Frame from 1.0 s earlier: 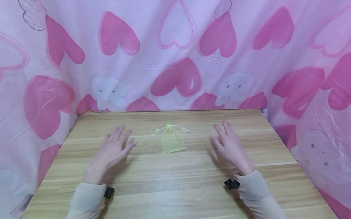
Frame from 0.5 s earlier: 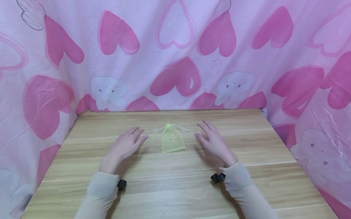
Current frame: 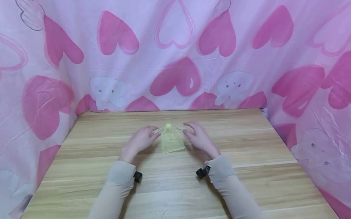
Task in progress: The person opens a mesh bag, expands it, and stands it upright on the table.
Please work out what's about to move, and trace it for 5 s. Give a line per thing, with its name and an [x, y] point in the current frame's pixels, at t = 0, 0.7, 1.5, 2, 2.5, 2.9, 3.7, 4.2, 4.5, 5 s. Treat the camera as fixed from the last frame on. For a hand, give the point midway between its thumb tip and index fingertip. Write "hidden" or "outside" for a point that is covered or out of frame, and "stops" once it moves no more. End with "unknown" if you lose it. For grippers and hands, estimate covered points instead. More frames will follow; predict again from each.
yellow mesh drawstring bag: [172, 139] [172, 139] [176, 141] [176, 137] [175, 136] [177, 136] [176, 134] stops
left hand: [159, 131] [166, 131] [172, 128] [172, 125] [171, 123] [172, 123] [170, 122] stops
right hand: [184, 127] [176, 126] [175, 127] [177, 123] [177, 122] [178, 121] [179, 120] [183, 118] [181, 118] [179, 119]

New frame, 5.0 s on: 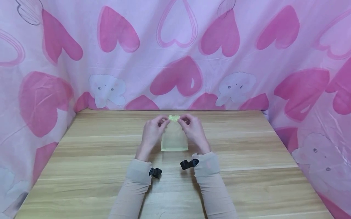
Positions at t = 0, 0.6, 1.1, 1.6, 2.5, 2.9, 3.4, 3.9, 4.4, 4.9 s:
yellow mesh drawstring bag: [174, 134] [176, 134] [176, 133] [174, 132] [175, 132] [178, 134] [178, 139] [175, 140] stops
left hand: [169, 120] [168, 120] [167, 118] [168, 116] [169, 117] [172, 125] [173, 126] [173, 128] [173, 131] [172, 131]
right hand: [179, 120] [183, 120] [184, 118] [184, 118] [182, 120] [181, 122] [177, 124] [176, 129] [179, 131] [181, 133]

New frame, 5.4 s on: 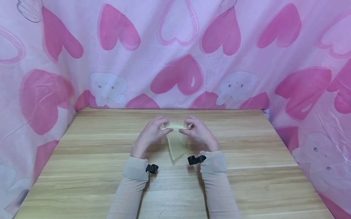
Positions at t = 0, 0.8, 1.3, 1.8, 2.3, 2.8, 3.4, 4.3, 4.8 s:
yellow mesh drawstring bag: [178, 142] [175, 137] [175, 140] [175, 138] [176, 138] [174, 138] [177, 133] [176, 128] [177, 122]
left hand: [171, 129] [173, 128] [172, 129] [172, 128] [174, 130] [175, 127] [175, 117] [172, 123] [171, 119]
right hand: [184, 132] [179, 131] [183, 130] [181, 126] [180, 126] [179, 128] [178, 123] [180, 124] [178, 116]

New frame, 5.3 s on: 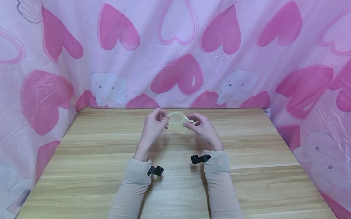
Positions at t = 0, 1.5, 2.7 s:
yellow mesh drawstring bag: [177, 123] [177, 118] [176, 114]
right hand: [184, 122] [189, 116] [189, 113]

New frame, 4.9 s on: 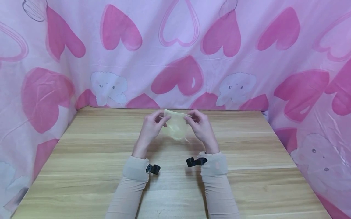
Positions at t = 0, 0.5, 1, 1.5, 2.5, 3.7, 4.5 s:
left hand: [170, 116] [172, 120] [176, 120] [175, 116] [177, 121] [177, 121] [173, 118]
right hand: [185, 117] [183, 118] [176, 121] [177, 121] [177, 118] [179, 119] [182, 119]

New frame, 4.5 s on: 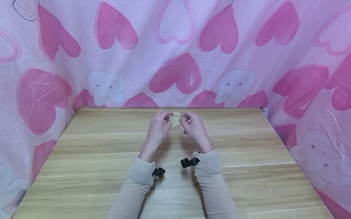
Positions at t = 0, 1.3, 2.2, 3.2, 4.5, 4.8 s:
yellow mesh drawstring bag: [176, 120] [173, 112] [177, 118] [178, 117] [178, 114] [176, 113]
right hand: [180, 118] [182, 116] [185, 117] [185, 115] [188, 120] [186, 118]

